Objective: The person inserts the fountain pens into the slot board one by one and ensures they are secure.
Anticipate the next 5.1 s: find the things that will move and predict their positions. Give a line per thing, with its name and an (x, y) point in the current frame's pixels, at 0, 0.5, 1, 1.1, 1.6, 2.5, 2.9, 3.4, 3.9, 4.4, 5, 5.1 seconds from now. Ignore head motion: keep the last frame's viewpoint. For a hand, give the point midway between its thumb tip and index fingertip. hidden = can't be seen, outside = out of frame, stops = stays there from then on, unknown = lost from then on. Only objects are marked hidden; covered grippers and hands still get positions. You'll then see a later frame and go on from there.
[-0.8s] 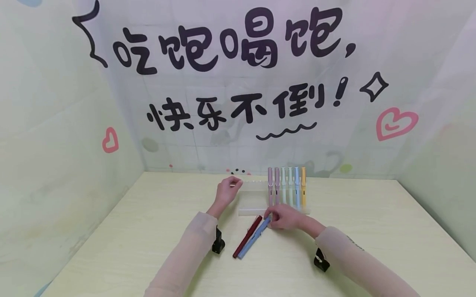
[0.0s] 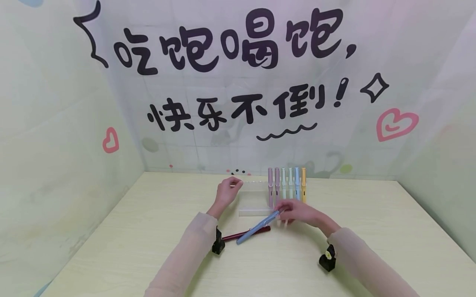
blue fountain pen: (258, 228) (265, 224) (273, 222) (274, 221) (272, 217) (267, 192) (267, 185) (267, 184) (265, 186) stops
right hand: (269, 214) (270, 202) (268, 196) (268, 195) (269, 191) (262, 170) (263, 164) (262, 164) (261, 167) (259, 169) stops

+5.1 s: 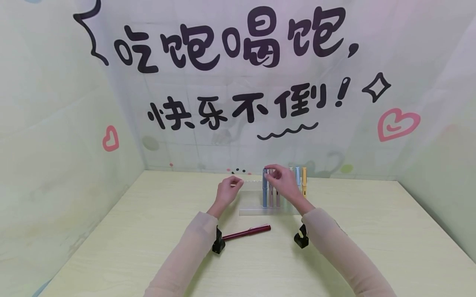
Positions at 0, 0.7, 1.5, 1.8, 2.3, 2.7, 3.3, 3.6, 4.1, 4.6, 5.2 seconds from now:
right hand: (258, 171) (259, 171) (259, 171) (258, 171) (259, 169) (261, 176) (262, 215) (260, 227) (258, 229) (258, 224) (259, 216)

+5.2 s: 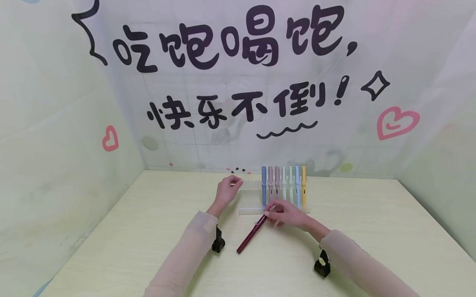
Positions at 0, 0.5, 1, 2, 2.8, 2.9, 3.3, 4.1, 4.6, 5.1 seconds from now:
dark red fountain pen: (254, 231) (260, 233) (260, 230) (266, 207) (263, 185) (263, 183) (261, 183) (260, 187) stops
right hand: (259, 214) (261, 212) (260, 206) (262, 184) (259, 165) (258, 164) (257, 165) (253, 170) stops

